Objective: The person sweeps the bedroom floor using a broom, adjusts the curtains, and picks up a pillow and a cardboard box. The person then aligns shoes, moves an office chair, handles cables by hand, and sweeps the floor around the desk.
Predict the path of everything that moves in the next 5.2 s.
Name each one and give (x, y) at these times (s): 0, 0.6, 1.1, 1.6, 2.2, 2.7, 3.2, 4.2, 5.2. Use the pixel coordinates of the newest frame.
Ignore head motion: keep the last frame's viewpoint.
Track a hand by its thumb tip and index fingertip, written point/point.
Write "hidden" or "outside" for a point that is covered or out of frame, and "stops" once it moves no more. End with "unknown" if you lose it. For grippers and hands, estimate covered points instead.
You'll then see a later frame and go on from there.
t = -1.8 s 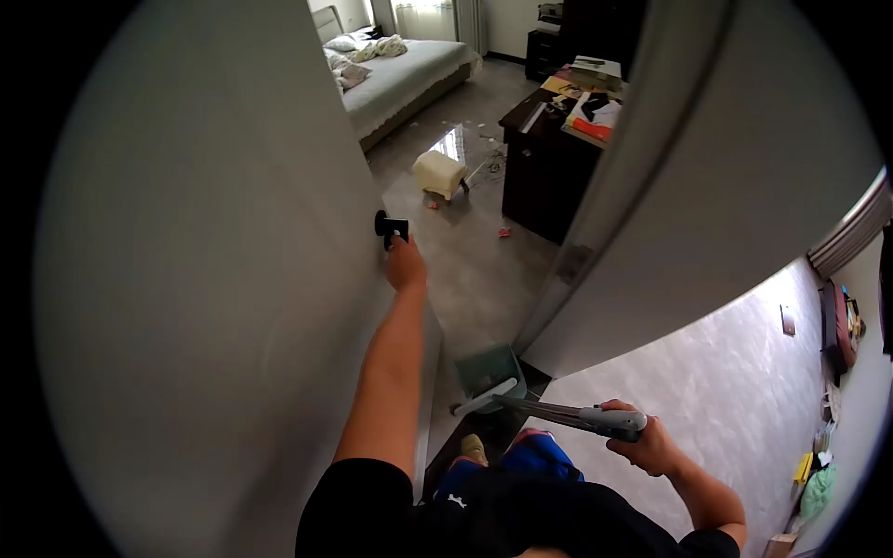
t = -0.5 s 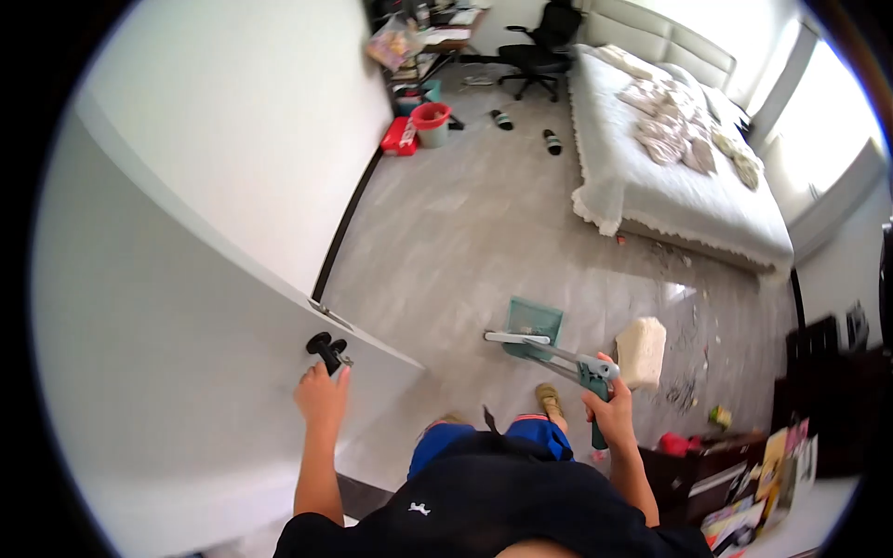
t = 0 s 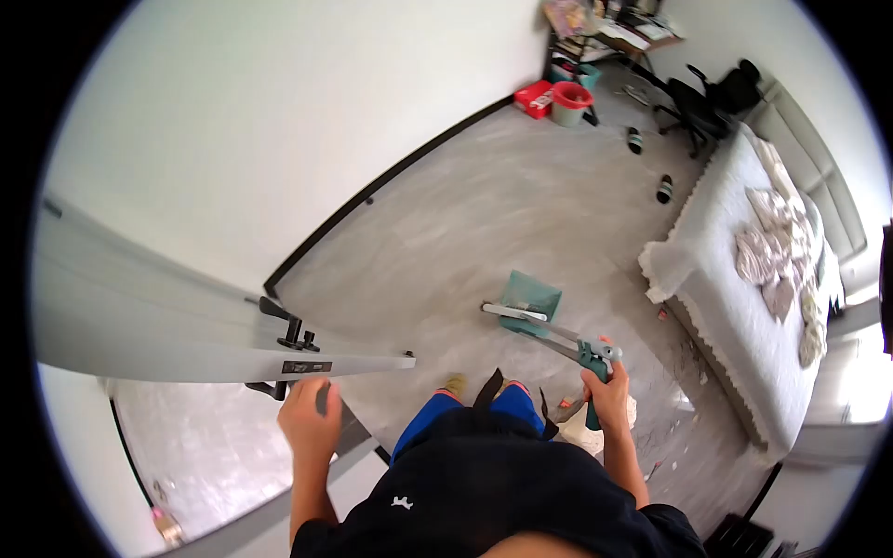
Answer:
white door with black handle: (209, 335) (180, 389) (195, 357) (318, 434) stops
broom with pale blue head and grip: (555, 331) (549, 351) (550, 352) (549, 354) (705, 361) (784, 349) (829, 373) (821, 499) (804, 534)
teal long-handled dustpan: (532, 306) (536, 333) (542, 333) (550, 328) (708, 354) (784, 371) (814, 396) (832, 457) (818, 494)
left hand: (336, 394)/(324, 383) (235, 442)/(214, 444) (211, 446)/(208, 454) (248, 380)/(233, 376) (667, 380)/(659, 376) (771, 343)/(762, 340) (809, 348)/(811, 345) (836, 434)/(836, 432) (835, 463)/(837, 455)
right hand: (587, 376)/(603, 340) (579, 384)/(591, 351) (560, 385)/(573, 352) (554, 392)/(574, 359) (700, 379)/(709, 376) (783, 326)/(779, 348) (835, 359)/(829, 364) unknown

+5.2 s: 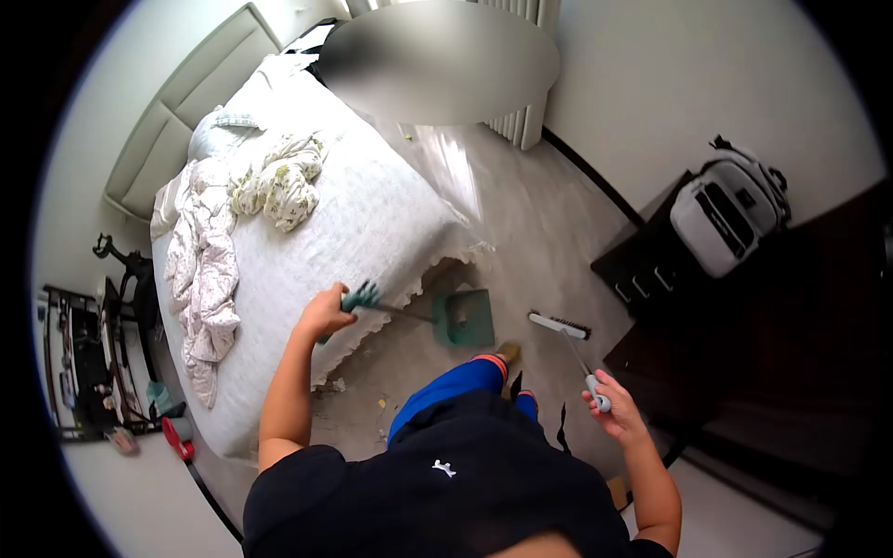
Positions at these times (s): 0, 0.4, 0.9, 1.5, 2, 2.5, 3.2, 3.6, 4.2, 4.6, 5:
broom with pale blue head and grip: (580, 360) (559, 206) (494, 77) (399, 37) (354, 30) (342, 30) (354, 41) (399, 62) (374, 31) (379, 23) (364, 13)
left hand: (352, 318)/(343, 292) (385, 234)/(368, 228) (443, 107)/(436, 109) (409, 194)/(414, 194) (338, 73)/(338, 76) (329, 96)/(331, 102) (288, 87)/(289, 91) (296, 69)/(297, 72) (315, 29)/(312, 35) outside outside
right hand: (599, 385)/(592, 378) (607, 232)/(603, 237) (537, 93)/(529, 93) (434, 35)/(429, 38) (376, 26)/(375, 29) (360, 21)/(362, 22) (364, 39)/(370, 41) (393, 62)/(395, 67) (381, 31)/(385, 34) (387, 22)/(393, 24) (369, 7)/(375, 7)

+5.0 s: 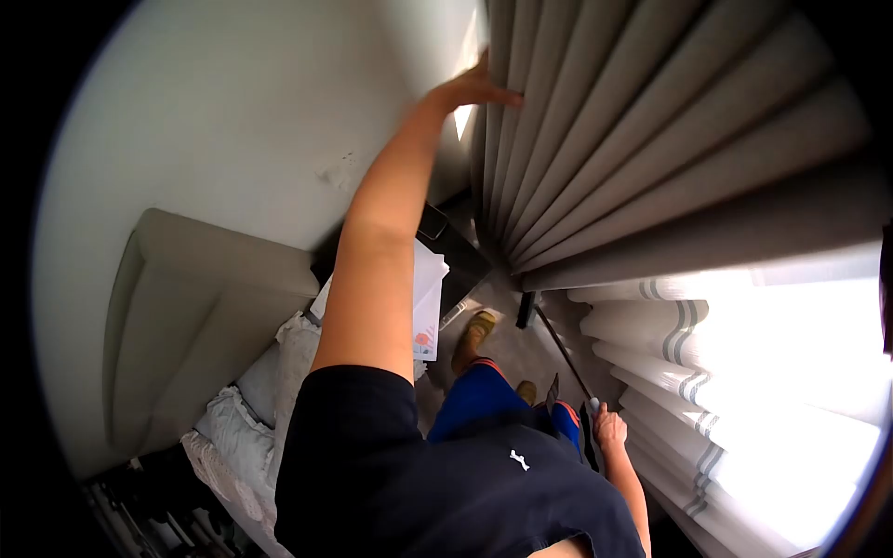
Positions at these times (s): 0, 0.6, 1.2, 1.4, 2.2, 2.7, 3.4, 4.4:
broom with pale blue head and grip: (561, 349) (513, 252) (471, 176) (487, 192) (573, 460) (559, 484) (580, 539) outside
gray pleated curtain: (642, 146) (671, 246) (665, 253) (683, 229) (531, 132) (531, 132) (531, 132) hidden
left hand: (515, 107)/(494, 57) (689, 248)/(694, 152) (676, 214)/(671, 123) (668, 190)/(650, 109) (496, 320)/(497, 317) (555, 424)/(556, 410) (580, 414)/(578, 403) (612, 449)/(610, 442)
right hand: (595, 415)/(605, 412) (570, 317)/(577, 311) (519, 295)/(525, 294) (533, 302)/(539, 300) (543, 495)/(543, 496) (527, 522)/(525, 520) (549, 552)/(545, 554) outside

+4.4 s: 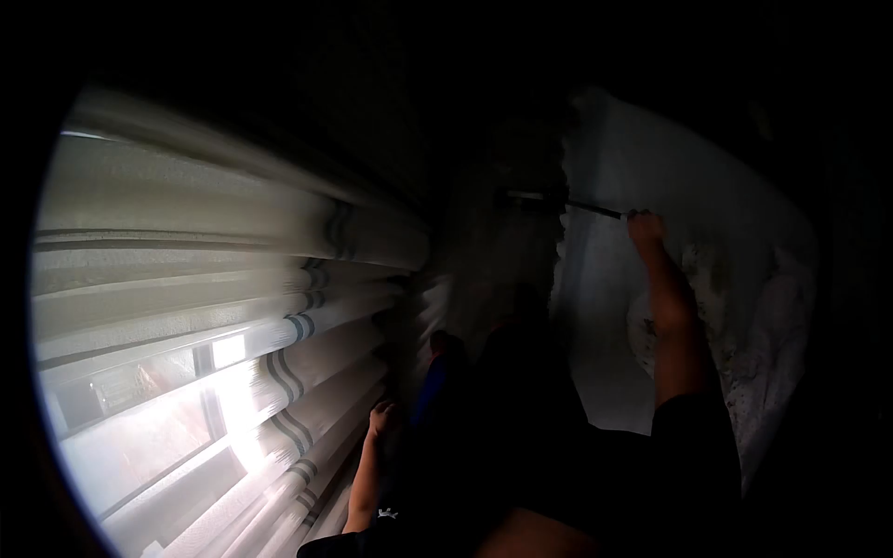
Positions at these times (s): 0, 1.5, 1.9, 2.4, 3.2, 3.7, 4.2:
broom with pale blue head and grip: (583, 206) (541, 93) (526, 99) (450, 157) (519, 56) (533, 60) (590, 42)
gray pleated curtain: (279, 133) (279, 133) (219, 174) (204, 345) (191, 360) (199, 236) (219, 181)
left hand: (392, 404)/(393, 400) (412, 44)/(393, 27) (318, 70)/(286, 86) (274, 226)/(241, 240) (301, 227)/(285, 218) (325, 152)/(317, 146) (345, 120)/(339, 116)
right hand: (637, 225)/(638, 220) (593, 122)/(598, 124) (594, 120)/(604, 120) (490, 145)/(490, 150) (561, 64)/(569, 66) (597, 77)/(605, 83) (640, 52)/(644, 54)

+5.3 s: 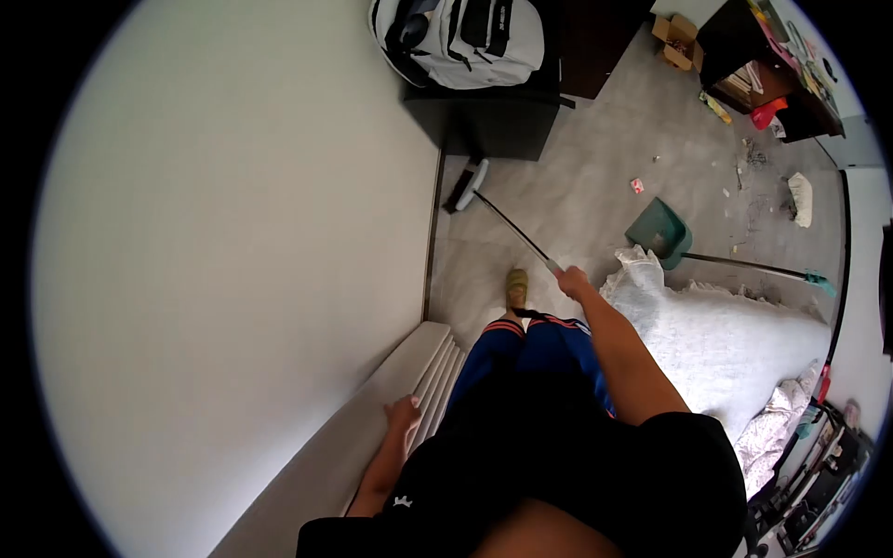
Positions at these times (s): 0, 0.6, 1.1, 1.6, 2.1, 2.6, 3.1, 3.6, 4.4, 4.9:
broom with pale blue head and grip: (515, 230) (631, 247) (658, 256) (702, 196) (689, 159) (717, 152) (668, 107) (763, 170) (733, 105) (775, 126)
gray pleated curtain: (356, 446) (410, 366) (410, 366) (410, 366) hidden hidden hidden hidden hidden hidden
left hand: (415, 410)/(416, 401) (417, 377)/(419, 371) (448, 349)/(450, 340) (511, 334)/(502, 328) (528, 186)/(531, 182) (548, 151)/(552, 148) (578, 129)/(578, 126) (625, 140)/(623, 137) (696, 56)/(691, 56) (665, 44)/(661, 45)
right hand: (553, 267)/(564, 284) (648, 318)/(656, 324) (702, 295)/(706, 296) (735, 248)/(736, 253) (718, 205)/(721, 212) (745, 212)/(749, 223) (705, 147)/(705, 151) (778, 206)/(778, 215) (748, 139)/(746, 142) (791, 158)/(794, 171)

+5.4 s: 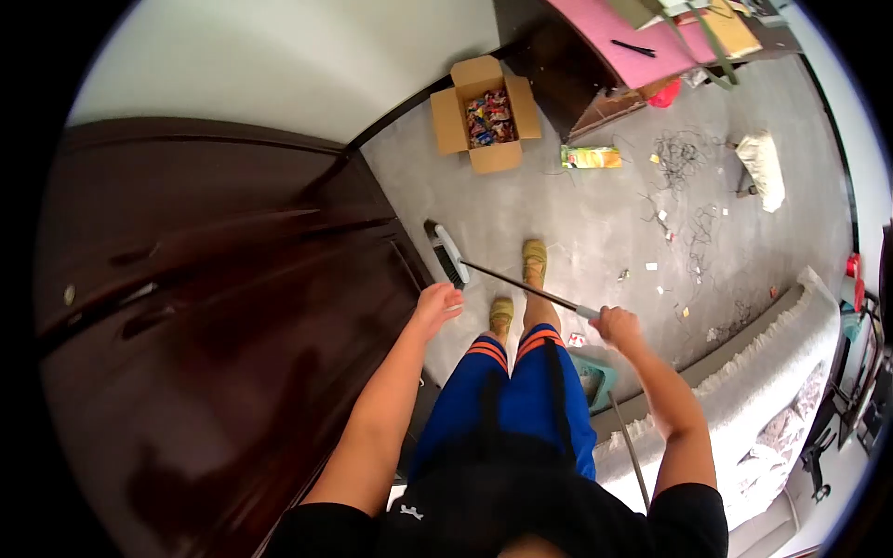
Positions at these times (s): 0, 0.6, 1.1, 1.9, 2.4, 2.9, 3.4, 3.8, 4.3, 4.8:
broom with pale blue head and grip: (519, 285) (513, 259) (508, 214) (542, 176) (463, 122) (535, 155) (650, 262) (690, 275) (676, 286) (678, 384)
open cardboard box of snacks: (487, 117) (487, 117) (476, 122) (402, 189) (386, 211) (393, 216) (409, 228) (422, 236) (413, 226) (404, 231)
left hand: (450, 287)/(452, 285) (494, 134)/(501, 149) (491, 147)/(493, 145) (433, 258)/(438, 254) (416, 290)/(420, 286) (410, 282)/(423, 280) (422, 283)/(436, 281) (428, 291)/(444, 290) (435, 270)/(448, 263) (433, 278)/(443, 273)
right hand: (591, 324)/(607, 321) (592, 268)/(601, 261) (602, 215)/(608, 209) (632, 254)/(651, 260) (528, 144)/(539, 146) (562, 224)/(573, 232) (682, 348)/(687, 362) (725, 367)/(729, 376) (740, 376)/(746, 379) (686, 466)/(691, 472)

